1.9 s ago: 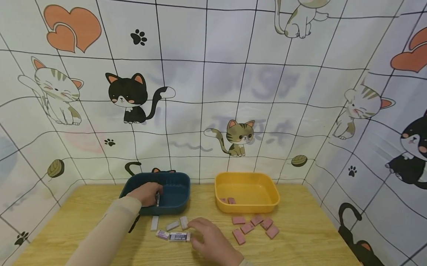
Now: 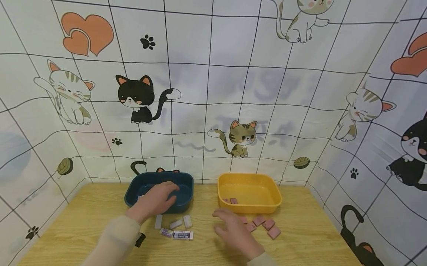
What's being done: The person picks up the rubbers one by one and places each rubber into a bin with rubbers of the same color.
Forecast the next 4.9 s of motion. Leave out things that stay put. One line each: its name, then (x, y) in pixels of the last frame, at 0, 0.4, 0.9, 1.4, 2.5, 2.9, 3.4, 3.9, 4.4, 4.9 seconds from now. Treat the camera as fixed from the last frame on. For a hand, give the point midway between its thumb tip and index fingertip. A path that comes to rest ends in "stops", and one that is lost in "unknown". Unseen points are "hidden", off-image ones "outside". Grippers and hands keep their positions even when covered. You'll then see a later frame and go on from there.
pink eraser: hidden hidden hidden hidden (239, 236) (242, 224) (246, 204) (242, 196) (241, 200) (242, 201)
left hand: (180, 195) (185, 197) (194, 205) (204, 213) (224, 220) (229, 221) (234, 223) stops
right hand: (215, 221) (225, 220) (235, 224) (236, 230) (242, 239) (243, 225) (249, 206) stops

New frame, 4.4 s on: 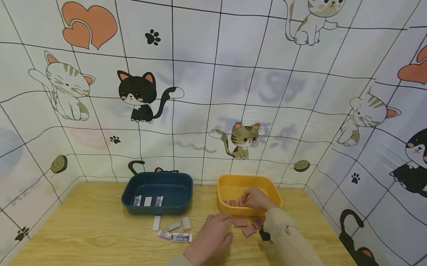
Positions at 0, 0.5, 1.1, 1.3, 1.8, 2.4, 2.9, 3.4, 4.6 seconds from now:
left hand: (235, 229) (235, 229) (234, 228) (232, 227) (225, 220) (208, 213) (185, 214) (167, 224) (160, 231)
right hand: (246, 204) (248, 205) (248, 197) (246, 194) (242, 197) (232, 209) (222, 217) (214, 225) (210, 232)

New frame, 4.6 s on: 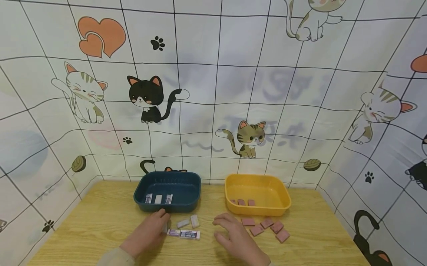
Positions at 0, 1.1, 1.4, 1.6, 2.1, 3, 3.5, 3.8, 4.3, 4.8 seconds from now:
long white eraser: hidden (169, 209) (175, 201) (178, 198) (179, 195) (179, 198) stops
left hand: (169, 227) (173, 208) (180, 200) (183, 197) (183, 196) (182, 199) (184, 192) (187, 189) (194, 193) (197, 199)
right hand: (216, 230) (214, 229) (216, 229) (216, 228) (216, 227) (214, 228) (216, 227) (219, 224) (227, 221) (234, 218)

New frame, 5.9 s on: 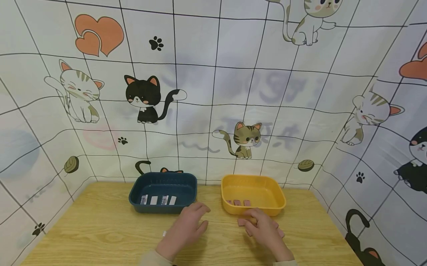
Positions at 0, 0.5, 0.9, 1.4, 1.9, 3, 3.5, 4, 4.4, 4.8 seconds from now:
pink eraser: (242, 222) (242, 222) (242, 222) (242, 221) (242, 222) (257, 208) (259, 198) (256, 196) (255, 200) (254, 202)
left hand: (211, 217) (220, 226) (227, 235) (230, 242) (230, 242) (235, 238) stops
right hand: (243, 218) (248, 223) (248, 226) (246, 224) (246, 223) (261, 213) (262, 200) (258, 197) (258, 201) (259, 200)

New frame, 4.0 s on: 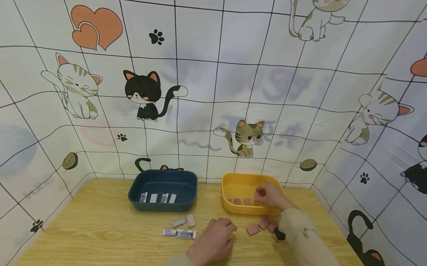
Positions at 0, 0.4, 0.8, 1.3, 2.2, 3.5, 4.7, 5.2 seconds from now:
left hand: (236, 238) (236, 238) (235, 238) (230, 236) (213, 225) (198, 220) (195, 223) (195, 223)
right hand: (259, 197) (259, 200) (260, 200) (260, 197) (242, 199) (219, 223) (208, 233) (209, 232)

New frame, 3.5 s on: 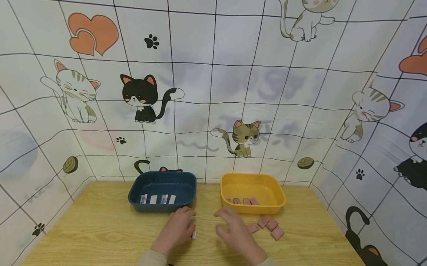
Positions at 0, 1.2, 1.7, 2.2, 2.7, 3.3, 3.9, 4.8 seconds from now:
short white eraser: hidden (190, 220) (189, 215) (188, 210) (188, 205) (183, 195) (183, 198) hidden
left hand: (197, 220) (194, 223) (194, 222) (194, 221) (190, 206) (186, 195) (184, 199) (188, 193)
right hand: (217, 222) (207, 232) (208, 232) (209, 226) (208, 222) (208, 221) (209, 222) (216, 220)

